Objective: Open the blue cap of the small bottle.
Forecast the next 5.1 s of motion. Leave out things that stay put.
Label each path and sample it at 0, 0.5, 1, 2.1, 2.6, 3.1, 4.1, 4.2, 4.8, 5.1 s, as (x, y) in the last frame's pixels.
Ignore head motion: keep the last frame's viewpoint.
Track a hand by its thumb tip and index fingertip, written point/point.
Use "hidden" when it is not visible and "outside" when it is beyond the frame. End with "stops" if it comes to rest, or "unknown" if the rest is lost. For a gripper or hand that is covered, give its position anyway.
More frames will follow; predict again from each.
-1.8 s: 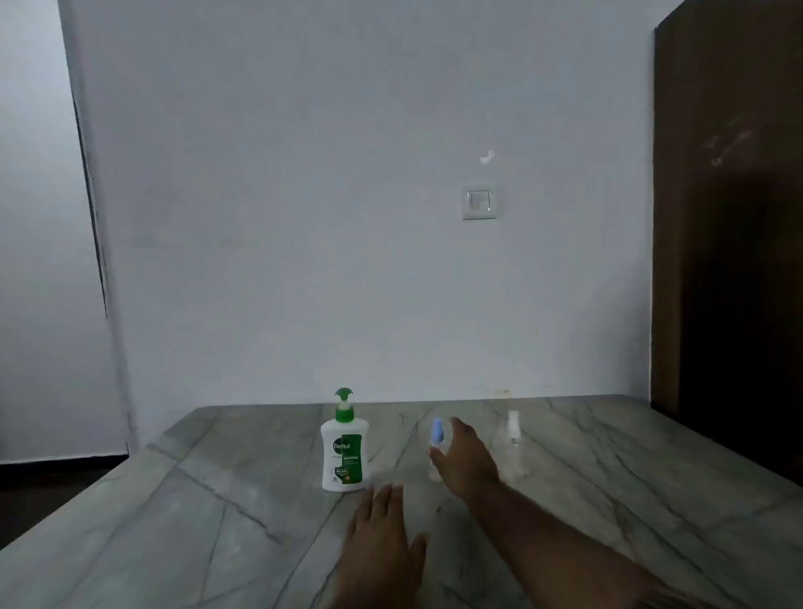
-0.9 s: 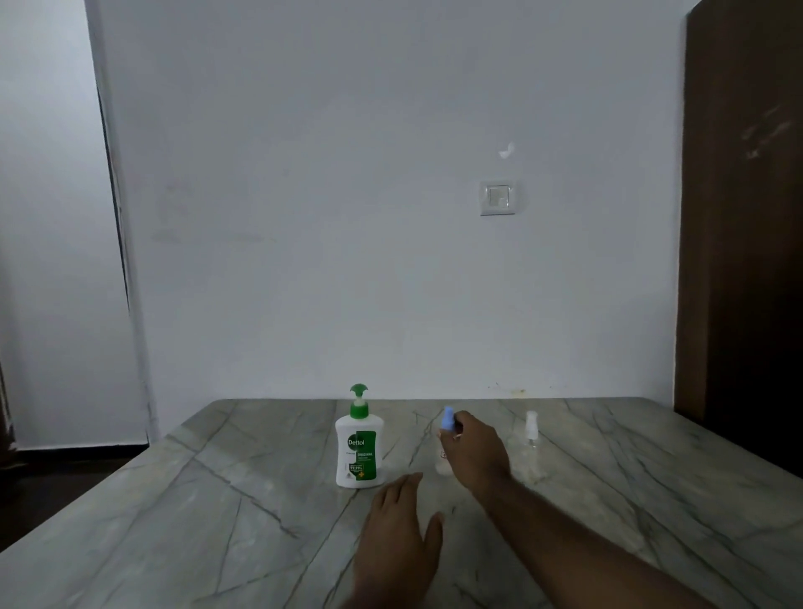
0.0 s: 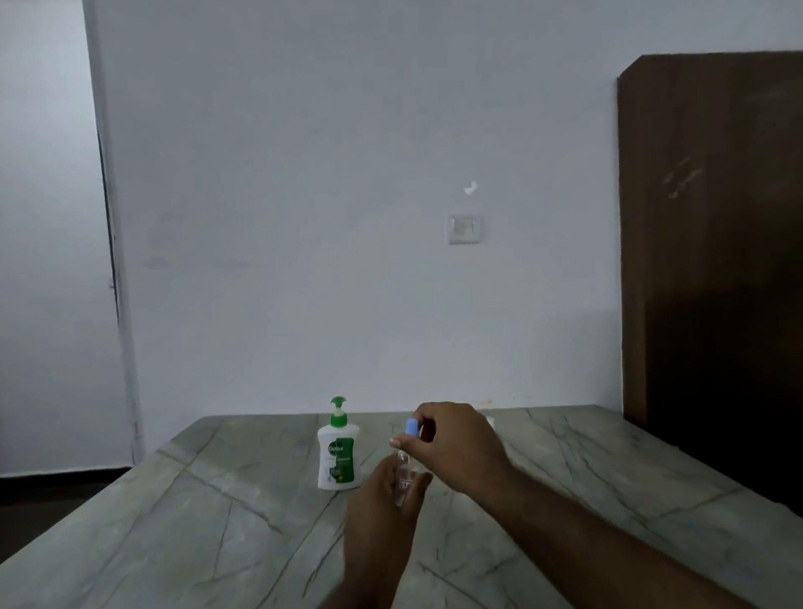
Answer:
small clear bottle: (405, 475) (408, 487) (406, 511) (402, 515) (410, 515) (410, 513) (368, 509) (364, 503) (361, 508) (360, 509)
blue spray cap with tube: (412, 428) (416, 441) (414, 462) (403, 469) (414, 468) (410, 462) (435, 450) (430, 460) (420, 482) (424, 488)
left hand: (427, 474)/(419, 461) (429, 485)/(425, 479) (426, 506)/(420, 506) (424, 507)/(417, 500) (431, 505)/(426, 501) (431, 505)/(425, 497) (390, 514)/(381, 506) (383, 508)/(375, 502) stops
right hand: (391, 435)/(414, 440) (393, 451)/(418, 459) (387, 477)/(416, 479) (396, 488)/(386, 468) (412, 487)/(399, 481) (416, 477)/(401, 476) (431, 451)/(435, 449) (424, 463)/(432, 461) (415, 481)/(426, 481) (404, 501)/(421, 478)

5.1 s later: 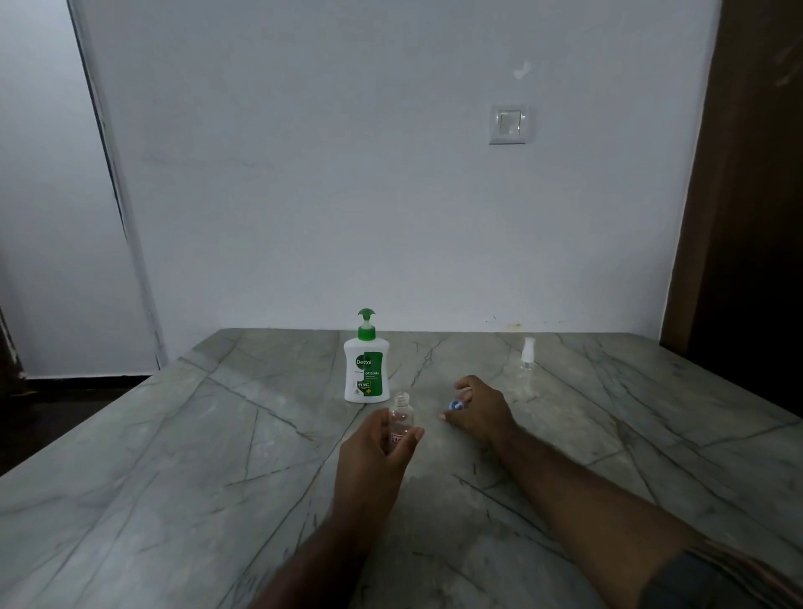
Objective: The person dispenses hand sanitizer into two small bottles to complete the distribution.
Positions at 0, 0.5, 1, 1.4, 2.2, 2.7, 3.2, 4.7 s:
blue spray cap with tube: (457, 406) (454, 411) (460, 412) (459, 393) (446, 400) (459, 403) (477, 409) (540, 485)
right hand: (436, 417)/(454, 395) (453, 417)/(453, 409) (463, 421)/(458, 403) (457, 398)/(459, 397) (449, 404)/(458, 407) (440, 415)/(462, 390) (447, 409)/(482, 377) (539, 501)/(536, 491)

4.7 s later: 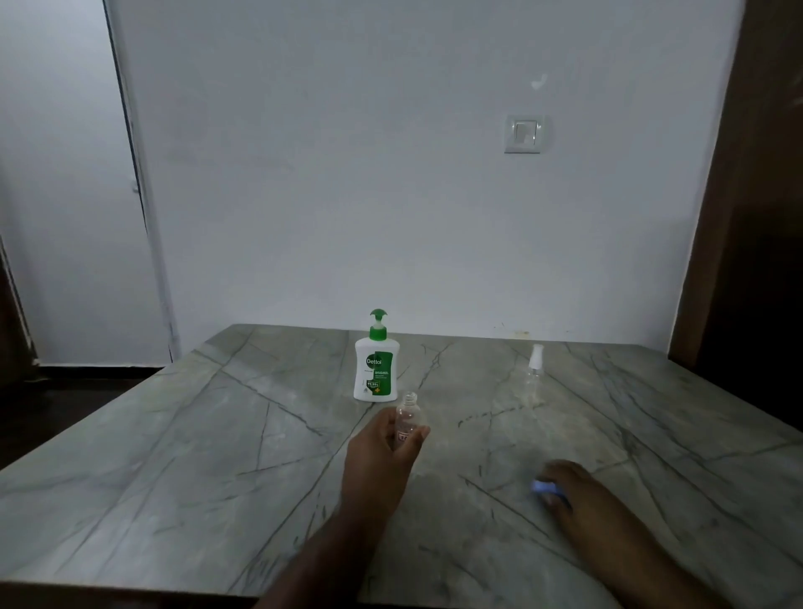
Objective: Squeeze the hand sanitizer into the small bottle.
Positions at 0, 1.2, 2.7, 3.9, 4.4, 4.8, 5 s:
small clear bottle: (406, 421) (408, 421) (370, 359) (376, 340) stops
blue spray cap with tube: (546, 487) (450, 402) stops
white and green sanitizer pump bottle: (376, 364) (376, 364) (383, 363) (387, 366) stops
left hand: (426, 426)/(416, 418) (426, 426)/(417, 416) (381, 359)/(374, 358) (385, 330)/(383, 346) stops
right hand: (544, 504)/(541, 494) (440, 403)/(451, 378) (385, 326)/(365, 308) (396, 321)/(374, 313) stops

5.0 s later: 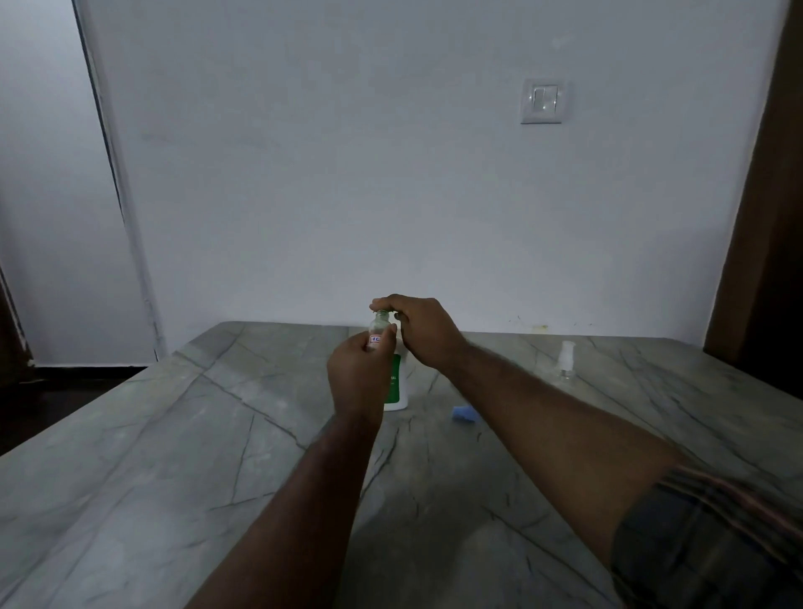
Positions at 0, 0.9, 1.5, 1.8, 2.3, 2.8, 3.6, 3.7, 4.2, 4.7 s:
right hand: (405, 320)/(377, 307) (409, 333)/(381, 310) (410, 327)/(381, 307) (408, 333)/(380, 311) (411, 326)/(380, 307) (407, 339)/(381, 315) stops

